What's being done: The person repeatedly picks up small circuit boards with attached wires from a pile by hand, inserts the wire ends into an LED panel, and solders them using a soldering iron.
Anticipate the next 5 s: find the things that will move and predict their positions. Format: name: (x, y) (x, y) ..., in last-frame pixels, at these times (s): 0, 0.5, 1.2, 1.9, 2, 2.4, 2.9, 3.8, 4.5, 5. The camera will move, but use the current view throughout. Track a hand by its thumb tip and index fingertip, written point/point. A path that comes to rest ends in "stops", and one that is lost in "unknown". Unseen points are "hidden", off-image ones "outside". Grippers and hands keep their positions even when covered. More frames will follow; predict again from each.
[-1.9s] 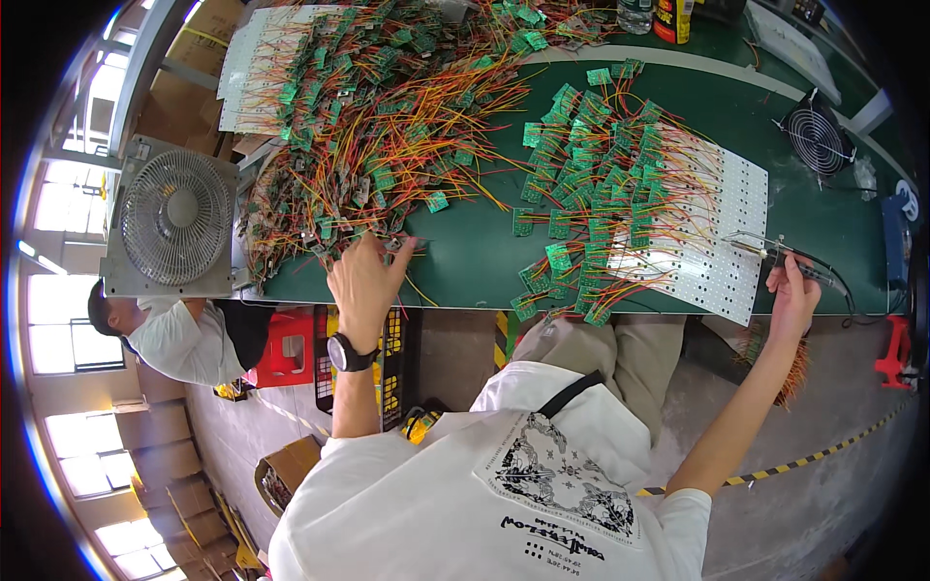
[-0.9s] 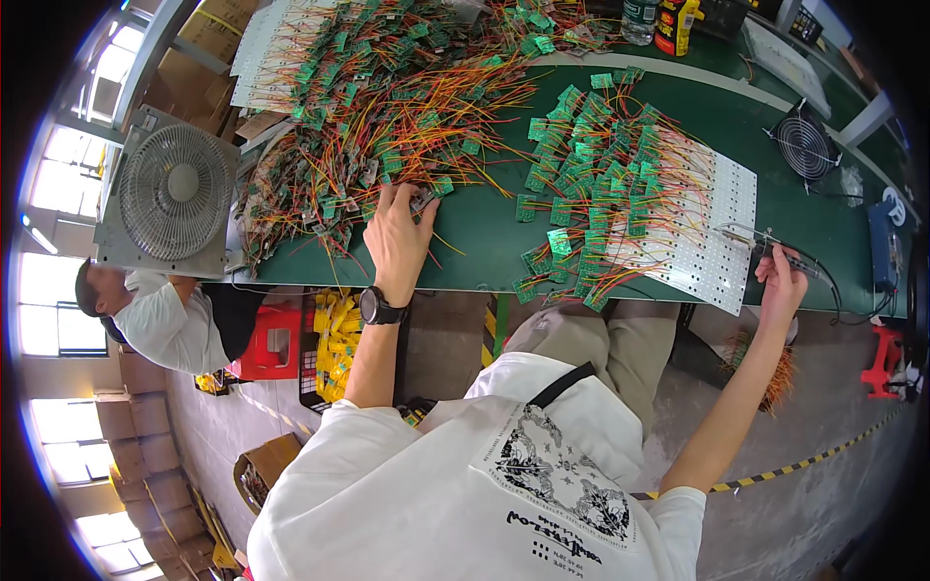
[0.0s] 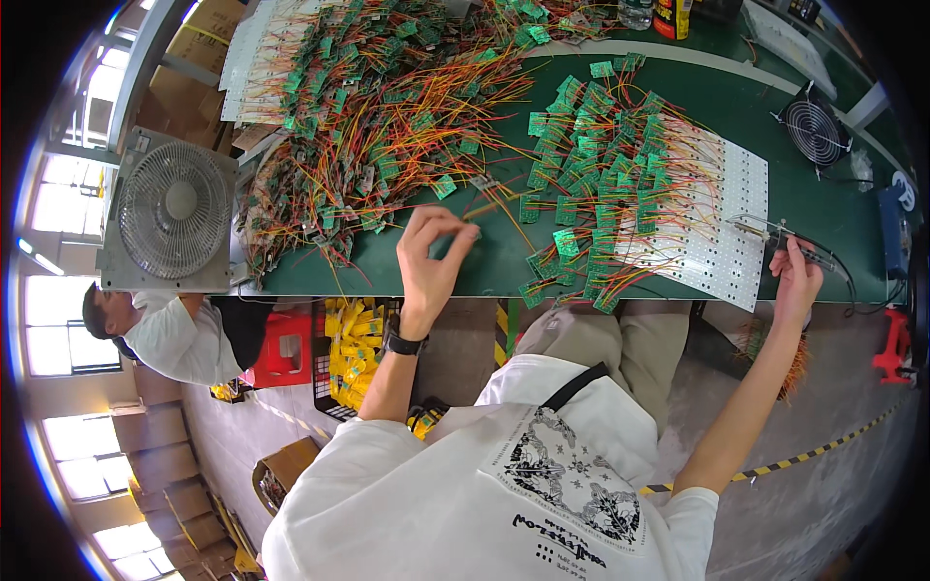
small green circuit board with wires: (440, 247) (458, 266) (428, 261) (422, 122) (413, 121) hidden hidden hidden hidden hidden
small green circuit board with wires: hidden hidden hidden hidden hidden hidden (421, 194) (501, 274) (666, 261) hidden
left hand: (472, 231)/(461, 223) (459, 250)/(456, 229) (420, 252)/(437, 248) (420, 134)/(417, 103) (434, 140)/(445, 115) (446, 89)/(449, 67) (445, 188)/(456, 164) (516, 242)/(515, 243) (713, 237)/(709, 241) (694, 248)/(691, 239)

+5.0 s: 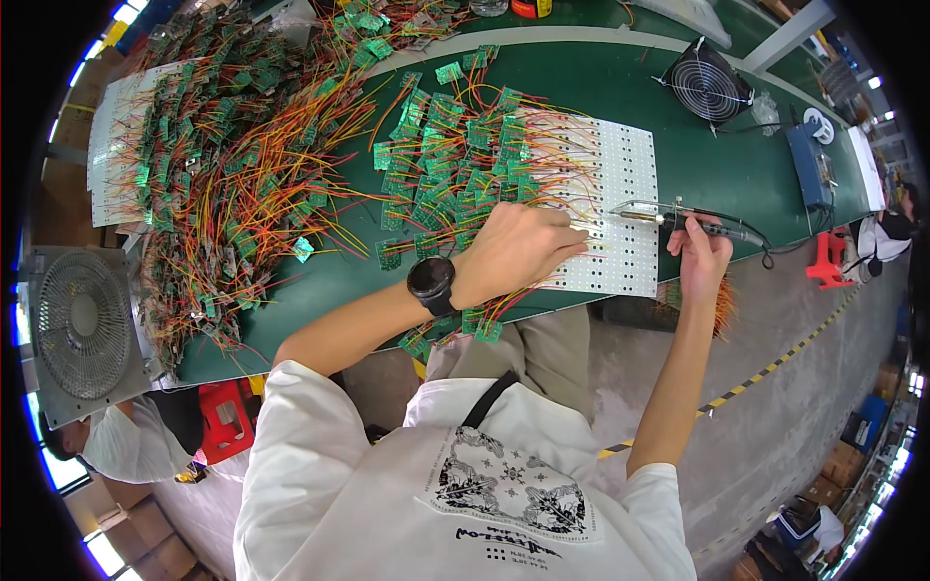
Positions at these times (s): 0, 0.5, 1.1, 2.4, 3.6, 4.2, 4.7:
soldering iron: (679, 221) (687, 218) (677, 240) hidden (681, 238) stops
left hand: (577, 251)/(573, 241) (587, 243)/(586, 235) (579, 249)/(576, 246) (575, 246)/(573, 242) (587, 248)/(582, 239) (586, 288)/(577, 277) (588, 260)/(579, 255)
right hand: (691, 219)/(686, 211) (698, 216)/(694, 208) (688, 237)/(685, 225) unknown

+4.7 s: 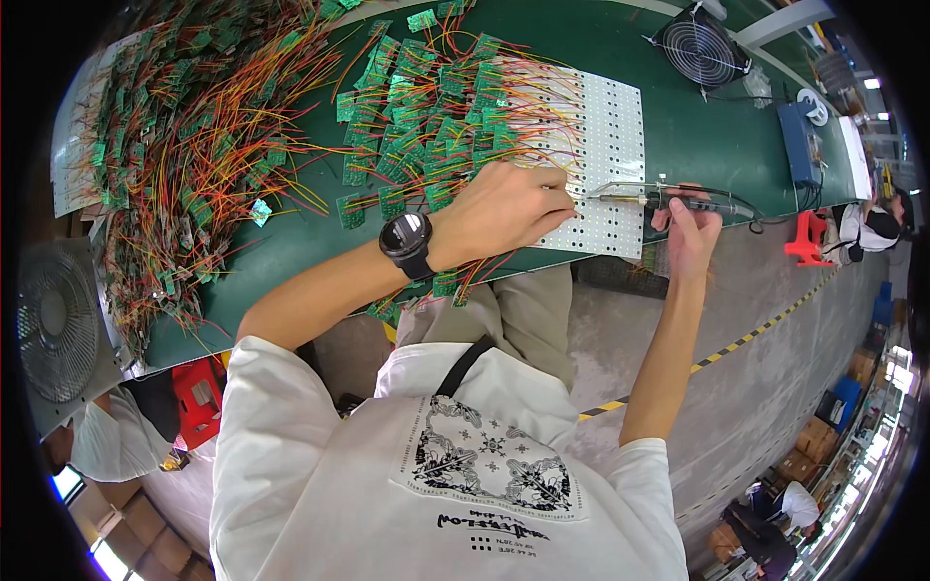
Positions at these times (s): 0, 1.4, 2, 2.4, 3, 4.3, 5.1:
small green circuit board with wires: hidden hidden hidden hidden outside (305, 270) (404, 283)
left hand: (569, 217)/(560, 211) (561, 205)/(557, 199) (569, 212)/(565, 197) (405, 68)/(409, 49) (341, 12)/(327, 3) (296, 254)/(300, 248) (446, 270)/(443, 260)

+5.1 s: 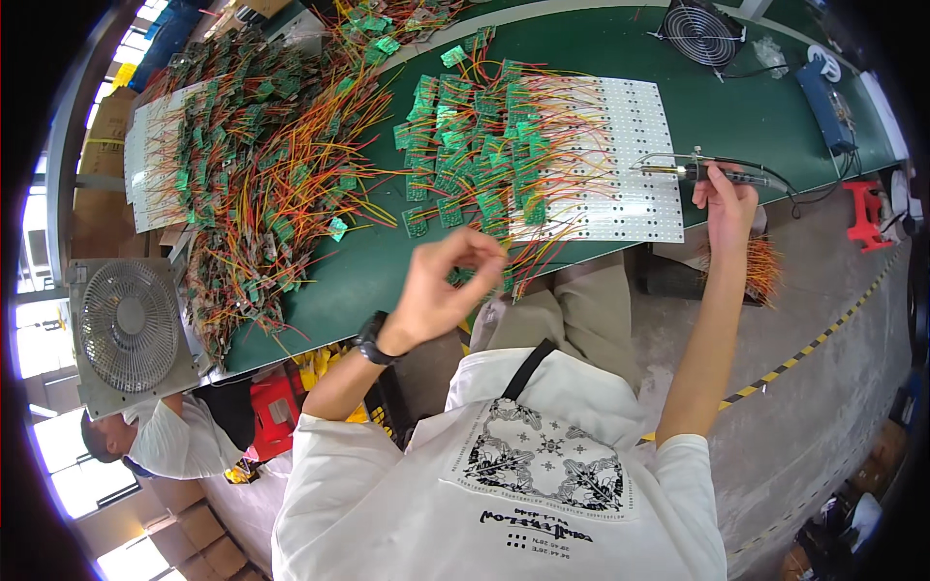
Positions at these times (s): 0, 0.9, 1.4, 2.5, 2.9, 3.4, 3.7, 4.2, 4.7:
soldering iron: (699, 171) (658, 155) (657, 156) (662, 148) (652, 128) (698, 135) (699, 137) (697, 135) (696, 144)
white LED panel with wired boards: (604, 157) (604, 157) (604, 157) (604, 157) (597, 122) (609, 109) stops
small green circuit board with wires: (462, 277) (537, 195) (579, 353) (547, 304) (530, 236) (555, 191) (559, 168) hidden hidden
left hand: (498, 264)/(496, 255) (522, 169)/(518, 168) (591, 352)/(589, 348) (542, 291)/(541, 283) (519, 213)/(517, 213) (556, 163)/(563, 156) (597, 129)/(596, 134) (606, 157)/(606, 150) (605, 159)/(601, 154)
right hand: (713, 169)/(707, 163) (670, 149)/(666, 143) (674, 151)/(667, 144) (674, 142)/(667, 138) (664, 122)/(659, 120) (707, 131)/(704, 127) (710, 134)/(703, 129) (707, 130)/(701, 126) (705, 143)/(699, 135)

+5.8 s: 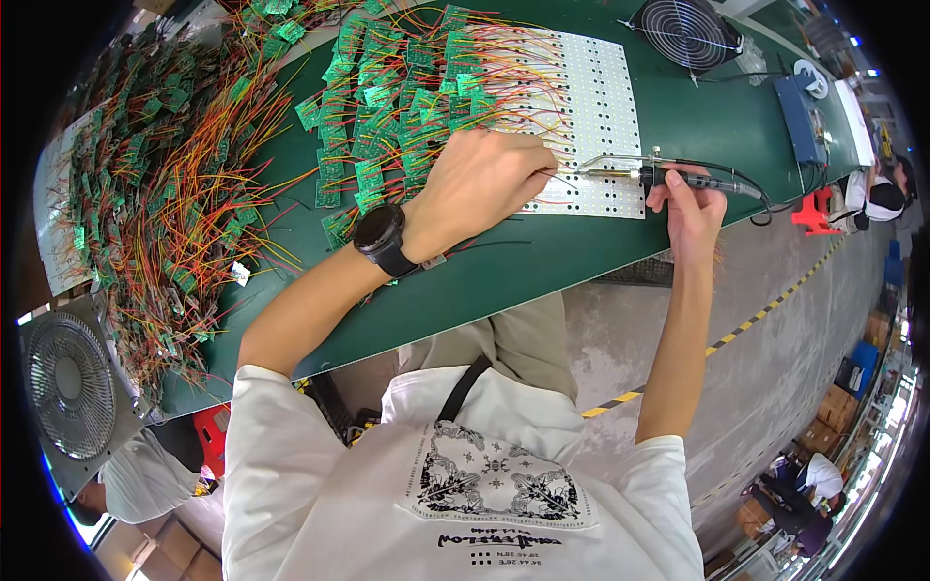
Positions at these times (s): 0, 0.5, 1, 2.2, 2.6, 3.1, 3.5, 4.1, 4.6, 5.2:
soldering iron: (658, 176) (656, 176) (665, 172) (666, 167) (666, 170) (663, 177) (662, 177) (661, 177) (673, 177) (676, 155)
left hand: (542, 175)/(545, 168) (542, 176)/(546, 166) (553, 179)/(547, 165) (563, 163)/(555, 150) (548, 182)/(549, 170) (544, 182)/(540, 169) (544, 181)/(540, 167) (544, 179)/(543, 169) (547, 180)/(548, 171) (577, 189)/(573, 159)
right hand: (672, 176)/(666, 163) (670, 175)/(663, 163) (680, 172)/(672, 160) (679, 165)/(672, 156) (678, 169)/(673, 158) (674, 175)/(670, 163) (677, 175)/(672, 163) (673, 174)/(668, 163) (686, 175)/(679, 162) (689, 158)/(684, 149)

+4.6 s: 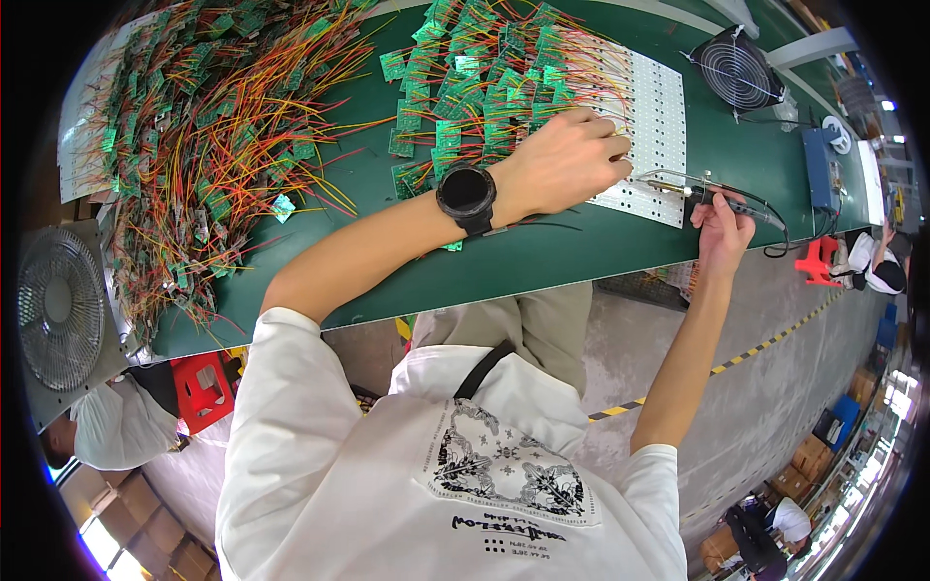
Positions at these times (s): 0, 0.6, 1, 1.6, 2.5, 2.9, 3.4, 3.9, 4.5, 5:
soldering iron: (706, 196) (711, 178) (704, 178) (703, 175) (705, 177) (704, 177) (707, 178) (708, 182) (703, 180) (697, 200)
small green circuit board with wires: hidden hidden hidden (285, 236) (319, 278) (296, 200) (461, 190) hidden hidden hidden
left hand: (604, 176)/(606, 168) (641, 185)/(642, 159) (400, 209)/(395, 196) (303, 229)/(286, 220) (309, 260)/(300, 260) (268, 183)/(282, 172) (474, 154)/(472, 146) (653, 159)/(655, 150) (603, 190)/(603, 182) (597, 191)/(590, 185)

